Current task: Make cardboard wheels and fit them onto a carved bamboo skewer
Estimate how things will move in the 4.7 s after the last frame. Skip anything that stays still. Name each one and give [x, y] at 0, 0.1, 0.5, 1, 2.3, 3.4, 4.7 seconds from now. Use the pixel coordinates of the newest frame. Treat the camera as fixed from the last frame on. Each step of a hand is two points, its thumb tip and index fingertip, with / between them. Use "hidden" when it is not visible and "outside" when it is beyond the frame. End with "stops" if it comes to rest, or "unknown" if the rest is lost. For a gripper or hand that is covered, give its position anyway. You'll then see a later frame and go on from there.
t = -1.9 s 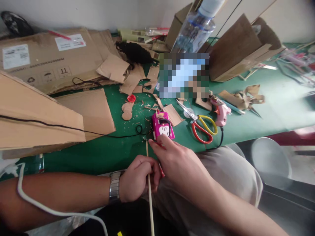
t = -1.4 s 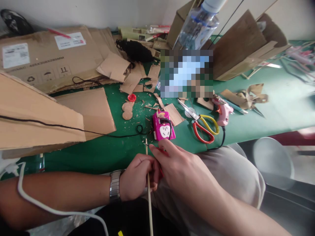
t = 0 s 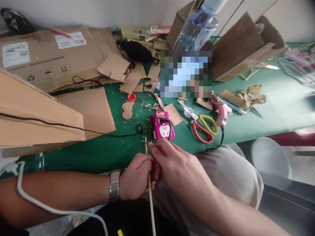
red-handled craft knife: [161, 159] [162, 159] [163, 165] [163, 162] [162, 163] [163, 165] [165, 162]
left hand: [156, 166]/[155, 176] [156, 166]/[154, 176] [156, 172]/[155, 180] [157, 168]/[156, 177] [156, 169]/[156, 176] [154, 173]/[157, 178] [158, 170]/[159, 177]
right hand: [159, 159]/[150, 146] [159, 159]/[150, 145] [162, 152]/[152, 139] [161, 157]/[151, 147] [160, 156]/[151, 146] [160, 156]/[150, 140] [166, 158]/[155, 147]

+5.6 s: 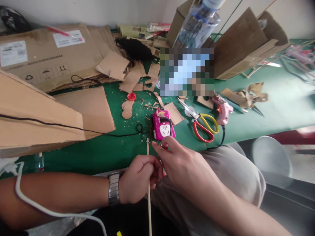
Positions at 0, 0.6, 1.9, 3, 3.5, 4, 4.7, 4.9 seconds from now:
bamboo skewer: [149, 187] [149, 188] [143, 188] [144, 191] [145, 192] [145, 189] stops
red-handled craft knife: [164, 161] [164, 161] [162, 165] [160, 161] [159, 156] [162, 161] stops
left hand: [157, 169]/[159, 175] [157, 170]/[157, 178] [154, 168]/[151, 169] [157, 166]/[150, 171] [156, 170]/[152, 174] [155, 166]/[152, 171] stops
right hand: [166, 157]/[155, 147] [166, 156]/[154, 145] [167, 157]/[154, 146] [162, 159]/[152, 148] [162, 155]/[151, 140] [165, 157]/[153, 145] stops

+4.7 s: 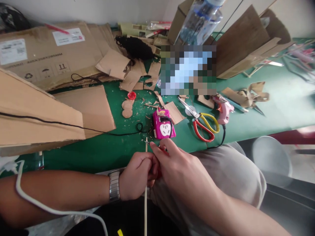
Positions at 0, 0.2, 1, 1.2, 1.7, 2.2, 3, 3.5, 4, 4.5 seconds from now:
red-handled craft knife: [161, 160] [161, 159] [163, 163] [163, 162] [160, 159] [160, 158] [164, 162] [161, 158] [160, 158] [158, 155]
right hand: [164, 157]/[152, 143] [162, 156]/[151, 144] [161, 156]/[154, 146] [162, 156]/[153, 145] [161, 155]/[152, 143] [160, 152]/[152, 139] [163, 158]/[155, 148] [162, 156]/[153, 147] [159, 157]/[151, 144] [158, 153]/[151, 138]

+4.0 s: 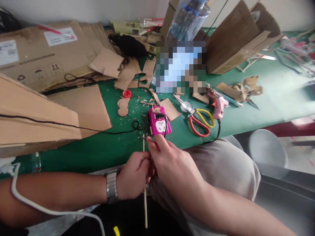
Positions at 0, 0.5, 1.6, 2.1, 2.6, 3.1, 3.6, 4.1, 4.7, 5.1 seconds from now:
red-handled craft knife: [157, 154] [154, 151] [159, 155] [158, 150] [159, 158] [159, 151] [163, 155] [161, 155] [162, 158] [161, 156]
left hand: [158, 159]/[153, 169] [157, 159]/[152, 169] [155, 162]/[154, 170] [157, 170]/[154, 178] [155, 162]/[153, 170] [155, 165]/[153, 173] [157, 163]/[157, 169] [157, 162]/[157, 170] [157, 168]/[157, 175] [155, 161]/[155, 168]
right hand: [156, 154]/[148, 141] [155, 149]/[148, 135] [160, 151]/[150, 139] [160, 148]/[151, 136] [159, 153]/[151, 140] [160, 149]/[150, 138] [161, 152]/[150, 140] [160, 151]/[151, 141] [161, 146]/[151, 134] [157, 155]/[149, 141]

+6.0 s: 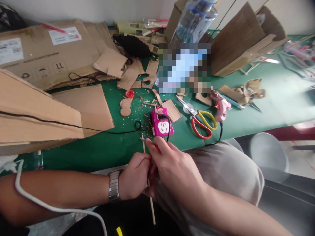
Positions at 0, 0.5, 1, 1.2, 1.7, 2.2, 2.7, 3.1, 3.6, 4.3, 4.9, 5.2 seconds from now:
bamboo skewer: [148, 180] [148, 179] [149, 180] [149, 179] [155, 179] [155, 178] [155, 177] [154, 177] [155, 180] [154, 177] [152, 168] [151, 154]
red-handled craft knife: [157, 153] [156, 153] [155, 152] [157, 151] [167, 154] [166, 155] [163, 152] [162, 152] [162, 152] [171, 141] [172, 142] [174, 140]
left hand: [161, 160]/[152, 173] [162, 158]/[153, 173] [162, 159]/[152, 173] [159, 162]/[153, 172] [162, 170]/[162, 173] [162, 169]/[161, 174] [164, 169]/[162, 176] [165, 169]/[161, 176] [166, 168]/[160, 177] [158, 181]/[160, 187] [155, 182]/[158, 192] [155, 152]/[150, 151]
right hand: [158, 156]/[147, 140] [157, 156]/[146, 139] [156, 151]/[146, 135] [158, 150]/[148, 135] [168, 152]/[157, 141] [164, 155]/[154, 141] [163, 155]/[153, 141] [162, 155]/[152, 140] [160, 152]/[151, 139] [165, 139]/[161, 119] [153, 143]/[160, 138] [154, 141]/[163, 134]

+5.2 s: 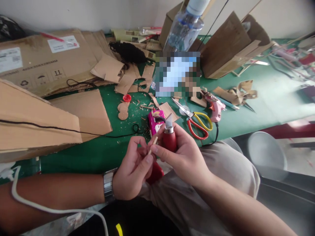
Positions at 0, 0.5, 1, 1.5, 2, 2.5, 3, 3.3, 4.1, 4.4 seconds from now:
bamboo skewer: [148, 156] [149, 155] [141, 163] stops
red-handled craft knife: [169, 142] [172, 139] [162, 143] [159, 156] stops
left hand: [152, 154]/[147, 154] [151, 149]/[152, 162] [145, 135]/[142, 154] [149, 146]/[145, 160] [150, 145]/[144, 162] [151, 144]/[142, 161] [150, 141]/[143, 161] [149, 140]/[142, 161] [149, 139]/[143, 160] [149, 141]/[141, 158]
right hand: [150, 144]/[159, 137] [154, 139]/[160, 134] [160, 137]/[151, 134] [149, 158]/[150, 151] [151, 155]/[148, 148] [150, 158]/[146, 151] [150, 154]/[146, 146] [151, 153]/[146, 145] [151, 152]/[145, 143] [150, 154]/[144, 148]

